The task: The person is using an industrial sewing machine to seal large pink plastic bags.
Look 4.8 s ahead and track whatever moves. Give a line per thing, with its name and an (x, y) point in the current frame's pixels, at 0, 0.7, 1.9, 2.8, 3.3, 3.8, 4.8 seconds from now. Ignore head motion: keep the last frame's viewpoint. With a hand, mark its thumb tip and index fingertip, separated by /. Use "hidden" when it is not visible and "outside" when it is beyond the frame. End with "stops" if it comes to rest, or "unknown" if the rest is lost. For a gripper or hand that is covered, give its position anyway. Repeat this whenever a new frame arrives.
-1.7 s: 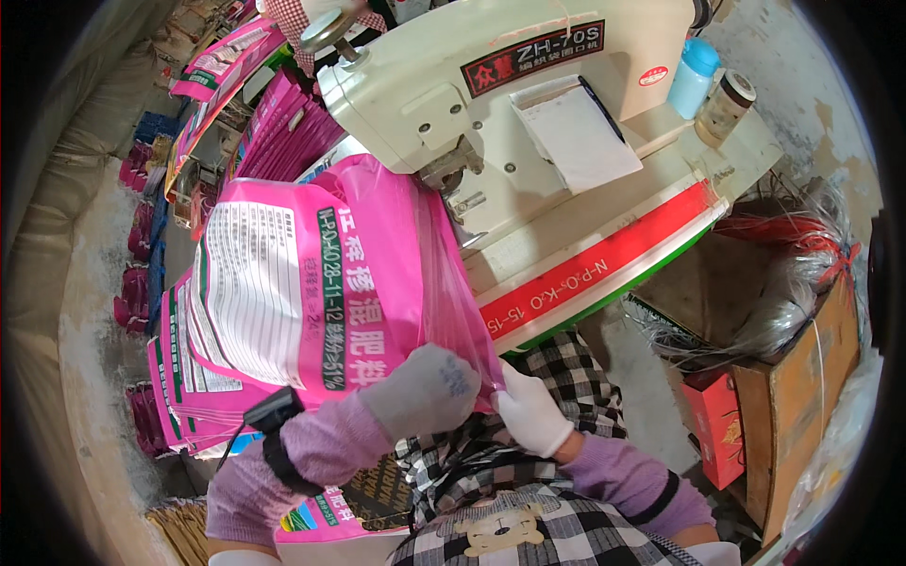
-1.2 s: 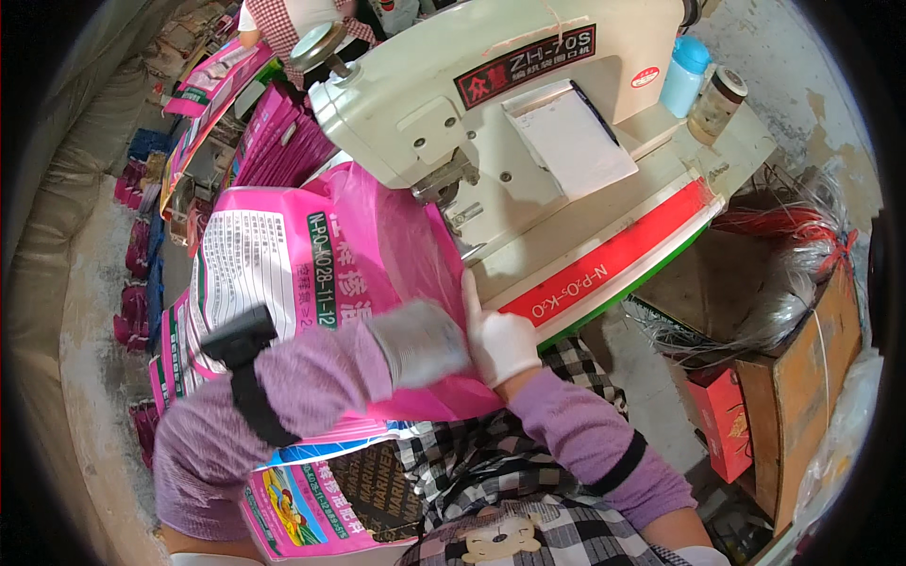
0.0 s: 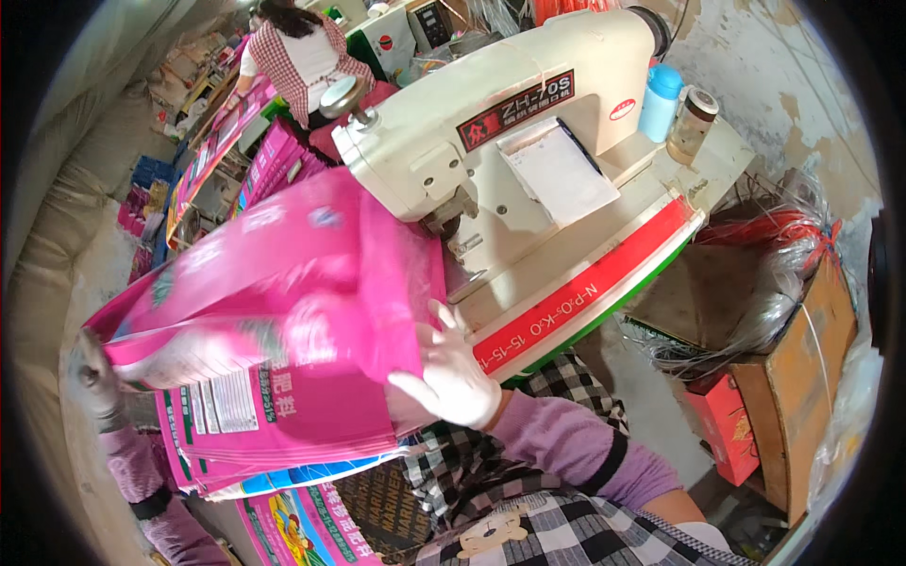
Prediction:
pink printed plastic bag: (283, 290) (306, 345) (289, 365) (278, 548) (304, 530) (277, 511) (277, 511)
pink printed plastic bag: (283, 410) (283, 410) (283, 410) (283, 410) (283, 410) (240, 365) (232, 365)
left hand: (114, 344)/(120, 344) (415, 267)/(418, 248) (200, 463)/(210, 457) outside (439, 554)/(431, 558) (404, 364)/(399, 352) (369, 386)/(353, 378)
right hand: (402, 382)/(400, 365) (484, 426)/(495, 429) (389, 419)/(393, 417) (393, 468)/(380, 476) (402, 452)/(388, 435) (439, 393)/(436, 391) (367, 392)/(368, 385)

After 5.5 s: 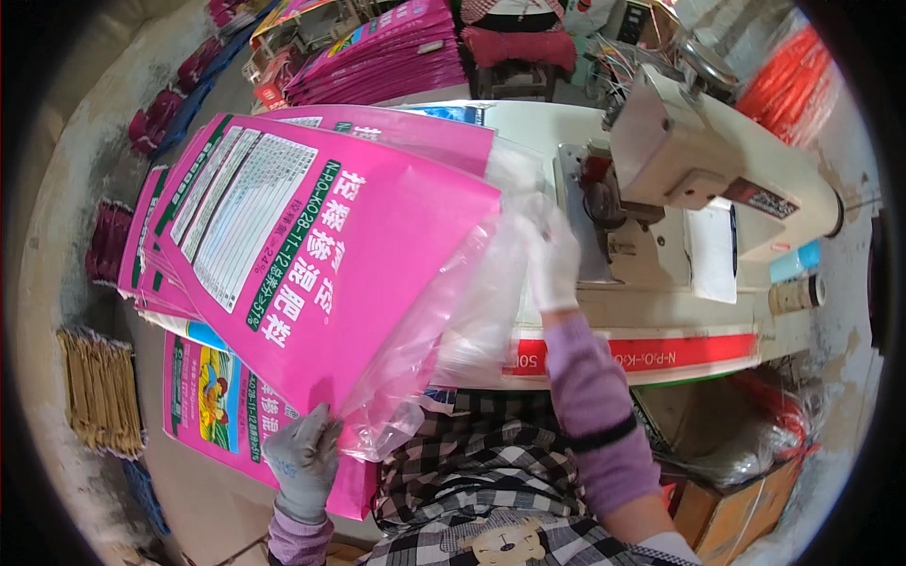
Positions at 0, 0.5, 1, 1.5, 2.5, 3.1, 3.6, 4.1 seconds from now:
pink printed plastic bag: (319, 255) (313, 278) (371, 257) (503, 302) (511, 226) (561, 232) (524, 203) (509, 243)
left hand: (334, 424)/(329, 414) (338, 433)/(324, 415) (397, 105)/(412, 97) (554, 212)/(560, 210) (563, 399)/(553, 388) (521, 344)/(515, 339) (566, 415)/(558, 397) (572, 458)/(583, 448)
right hand: (505, 227)/(526, 208) (478, 246)/(498, 236) (509, 337)/(493, 316) (578, 415)/(578, 398) (532, 366)/(545, 328) (565, 352)/(589, 302) (568, 296)/(593, 257) (548, 271)/(551, 279)

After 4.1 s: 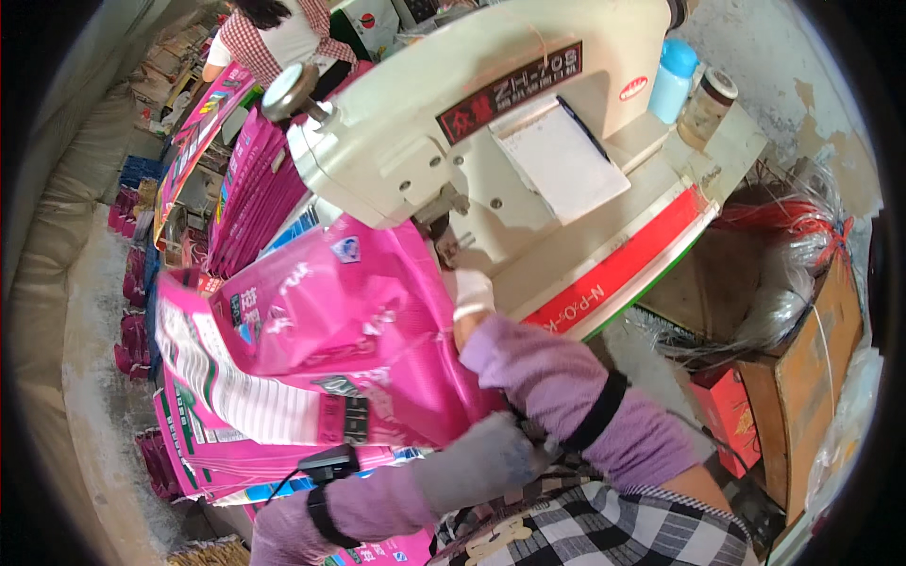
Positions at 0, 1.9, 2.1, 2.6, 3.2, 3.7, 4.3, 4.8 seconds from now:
pink printed plastic bag: (326, 340) (244, 431) (246, 508) (318, 525) (303, 529) stops
pink printed plastic bag: (221, 365) (221, 365) (221, 365) (221, 365) (225, 390) (216, 394) (220, 393) (222, 385)
left hand: (517, 459)/(531, 443) (347, 490)/(360, 483) outside (448, 559)/(441, 562) (387, 368)/(384, 358) (375, 373)/(373, 372) (340, 382)/(342, 388) (345, 379)/(362, 384)
right hand: (437, 299)/(449, 301) (352, 335)/(338, 319) (331, 442)/(318, 445) (401, 438)/(392, 425) (422, 335)/(425, 343) (397, 371)/(410, 378) (387, 366)/(390, 353) (361, 423)/(352, 411)

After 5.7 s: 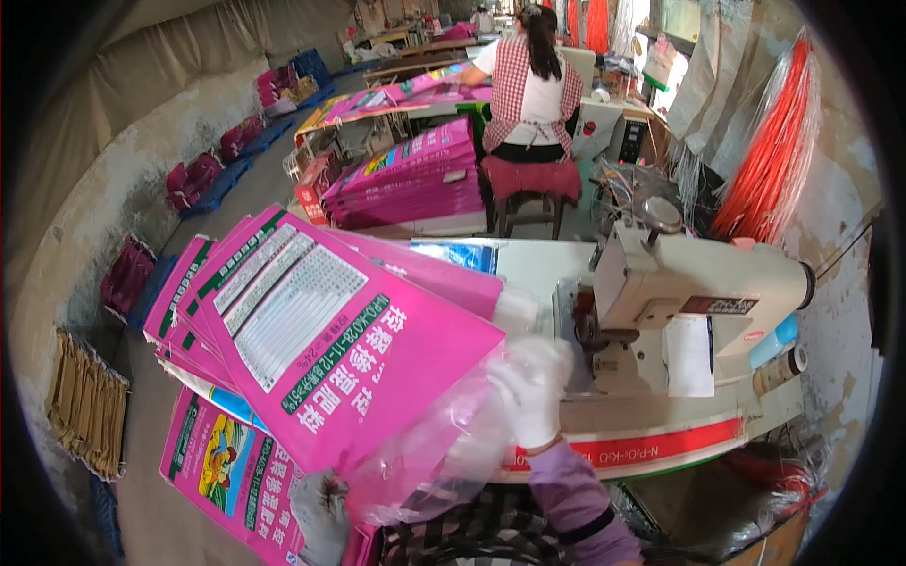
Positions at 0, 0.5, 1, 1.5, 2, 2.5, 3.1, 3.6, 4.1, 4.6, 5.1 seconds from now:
pink printed plastic bag: (351, 347) (332, 371) (469, 392) (491, 389) (471, 330) (491, 335) (501, 330) (466, 346) (502, 323) (460, 321) (438, 348)
left hand: (340, 484)/(336, 476) (305, 497)/(299, 485) (541, 309)/(549, 311) (557, 339)/(552, 336) (509, 457)/(507, 464) (540, 463)/(540, 458) (541, 488)/(552, 452) (556, 518)/(551, 513) (549, 455)/(556, 429) (319, 360)/(339, 301) (338, 313)/(350, 288)
right hand: (496, 376)/(506, 358) (448, 379)/(435, 374) (573, 472)/(563, 468) (571, 482)/(580, 460) (520, 425)/(519, 411) (524, 474)/(532, 442) (531, 472)/(559, 433) (560, 375)/(557, 375) (568, 456)/(594, 414) (561, 421)/(574, 385) (509, 467)/(511, 452)

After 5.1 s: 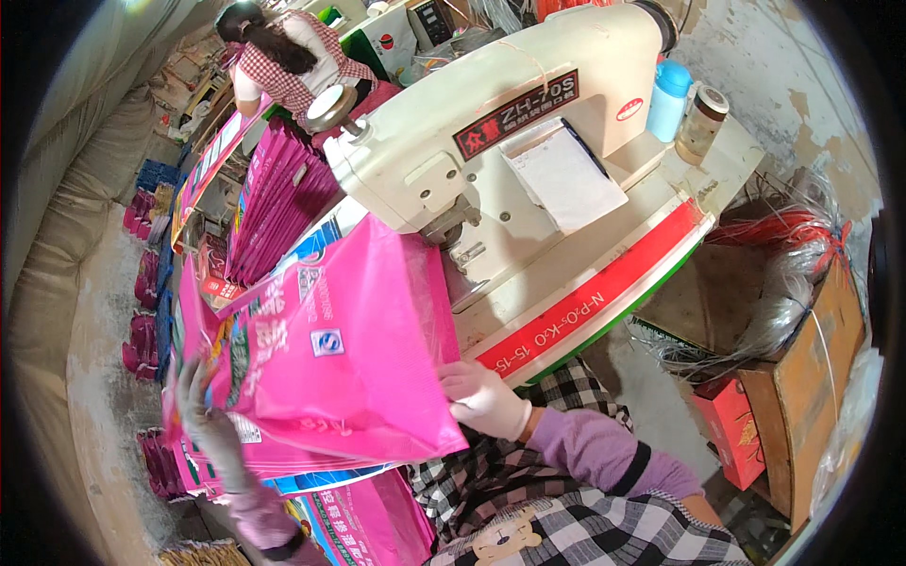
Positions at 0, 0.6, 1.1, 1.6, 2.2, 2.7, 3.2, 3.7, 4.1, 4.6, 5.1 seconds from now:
pink printed plastic bag: (326, 347) (314, 369) (324, 331) (293, 388) (251, 459) (266, 464) (295, 538) (328, 515) (313, 528) stops
pink printed plastic bag: (290, 460) (290, 460) (290, 460) (290, 460) (290, 460) (290, 460) (290, 460) (290, 460) (237, 388) (229, 400) (231, 390)
left hand: (218, 389)/(208, 368) (438, 301)/(423, 273) (201, 438)/(182, 437) (198, 505)/(204, 495) (307, 394)/(298, 375) (323, 432)/(291, 417) outside (396, 565)/outside (388, 386)/(384, 386) (380, 409)/(375, 400) (351, 386)/(347, 373)
right hand: (435, 414)/(431, 398) (458, 438)/(482, 434) (462, 387)/(484, 384) (408, 461)/(409, 454) (344, 442)/(320, 406) (354, 439)/(335, 427) (351, 490)/(337, 492) (407, 471)/(401, 462) (418, 430)/(414, 430) (364, 383)/(388, 381) (394, 364)/(400, 369)

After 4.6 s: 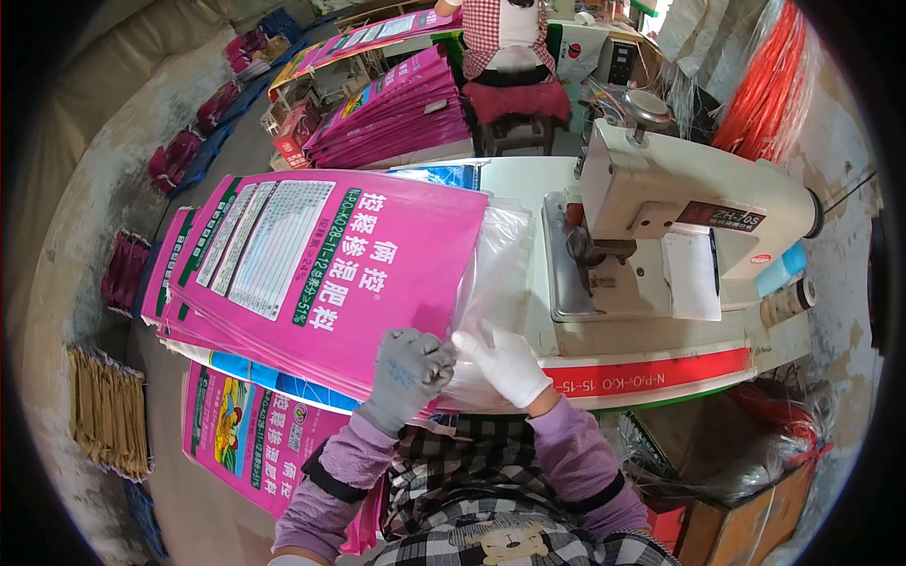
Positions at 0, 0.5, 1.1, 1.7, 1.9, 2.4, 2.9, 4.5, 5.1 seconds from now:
pink printed plastic bag: (328, 269) (324, 264) (322, 264) (324, 280) (313, 285) (317, 299) (338, 282) (463, 186) (435, 245)
left hand: (443, 365)/(444, 355) (427, 328)/(433, 314) (416, 357)/(408, 347) (348, 424)/(340, 420) (330, 443)/(328, 426) (334, 443)/(330, 433) (319, 150)/(320, 145) (475, 221)/(489, 188) (542, 394)/(543, 388)
right hand: (459, 335)/(467, 344) (475, 331)/(473, 338) (418, 372)/(418, 364) (439, 315)/(443, 299) (465, 266)/(480, 250) (469, 276)/(470, 265) (377, 362)/(379, 337) (555, 339)/(553, 328) (522, 354)/(513, 336)

